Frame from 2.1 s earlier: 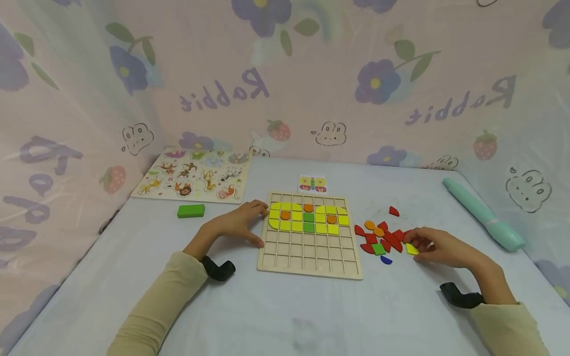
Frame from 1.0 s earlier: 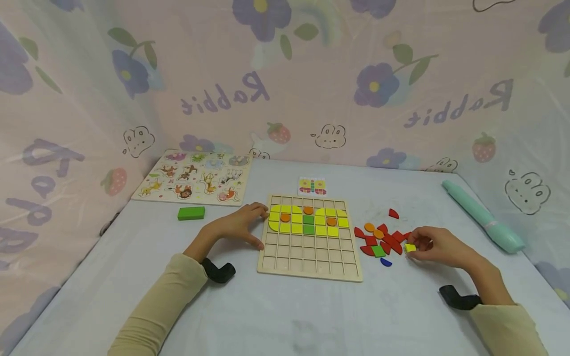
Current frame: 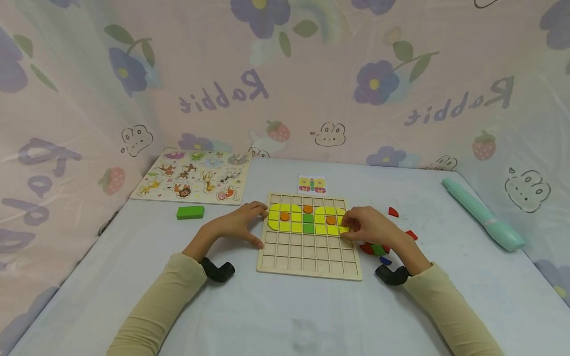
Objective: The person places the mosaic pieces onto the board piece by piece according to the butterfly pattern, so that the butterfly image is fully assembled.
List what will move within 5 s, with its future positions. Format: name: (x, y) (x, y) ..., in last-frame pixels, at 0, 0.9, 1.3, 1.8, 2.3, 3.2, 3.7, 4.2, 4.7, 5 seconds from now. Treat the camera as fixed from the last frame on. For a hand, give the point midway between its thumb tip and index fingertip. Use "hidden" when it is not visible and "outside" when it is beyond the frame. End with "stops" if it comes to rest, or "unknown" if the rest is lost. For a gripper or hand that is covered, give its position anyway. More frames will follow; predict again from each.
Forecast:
red quarter-circle tile: (393, 212) (393, 212) (392, 212) (392, 212) (391, 209) (337, 210) (278, 231) (270, 236) stops
right hand: (345, 235) (347, 233) (369, 215) (396, 210) (393, 214) (339, 216) (281, 234) (271, 238) (272, 239) (278, 234)

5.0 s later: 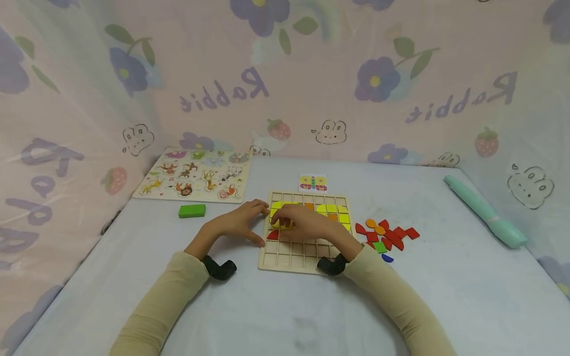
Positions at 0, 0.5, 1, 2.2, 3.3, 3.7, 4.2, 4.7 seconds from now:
red square tile: (372, 237) (372, 237) (372, 237) (344, 223) (284, 235) stops
right hand: (279, 233) (346, 221) (385, 233) (345, 227) (285, 238) (284, 238) (303, 226) (384, 222)

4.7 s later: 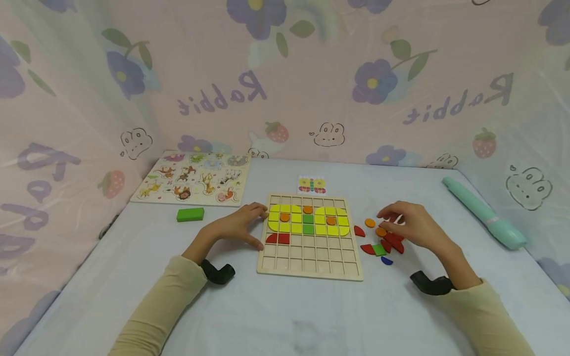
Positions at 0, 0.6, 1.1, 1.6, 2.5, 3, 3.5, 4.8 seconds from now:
red square tile: (398, 234) (398, 234) (398, 231) (330, 226) (295, 239) stops
right hand: (383, 223) (403, 237) (402, 235) (333, 230) (297, 241) (298, 239) (360, 228) (410, 233)

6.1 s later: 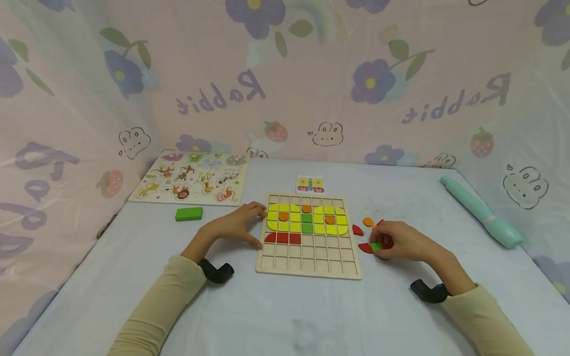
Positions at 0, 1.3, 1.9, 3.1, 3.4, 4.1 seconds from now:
green square tile: (376, 246) (307, 238) stops
right hand: (377, 251) (308, 242) (310, 242) (378, 228) (405, 230) (414, 236)

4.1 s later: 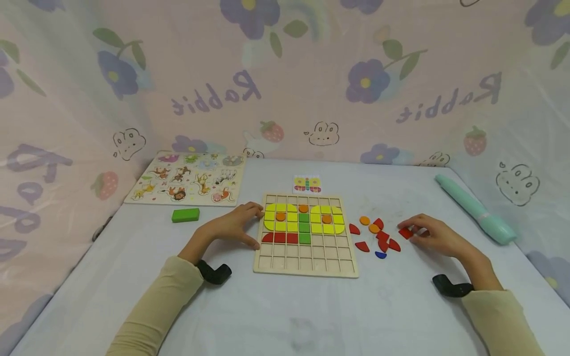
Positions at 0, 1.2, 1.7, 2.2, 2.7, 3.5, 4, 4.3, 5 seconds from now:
red square tile: (406, 232) hidden (404, 233) (404, 232) (351, 226) (317, 238) stops
right hand: (410, 235) (387, 228) (407, 239) (407, 236) (355, 230) (320, 241) (324, 239) (357, 228) (389, 235)

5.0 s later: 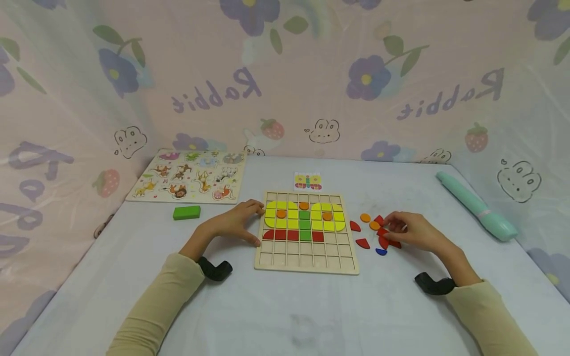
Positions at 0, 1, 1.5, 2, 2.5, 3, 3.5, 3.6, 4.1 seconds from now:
red square tile: (383, 232) (362, 216) (327, 227) (330, 236) stops
right hand: (389, 233) (365, 221) (329, 232) (333, 239) (332, 239) (333, 240) (349, 225) (367, 217) (383, 220)

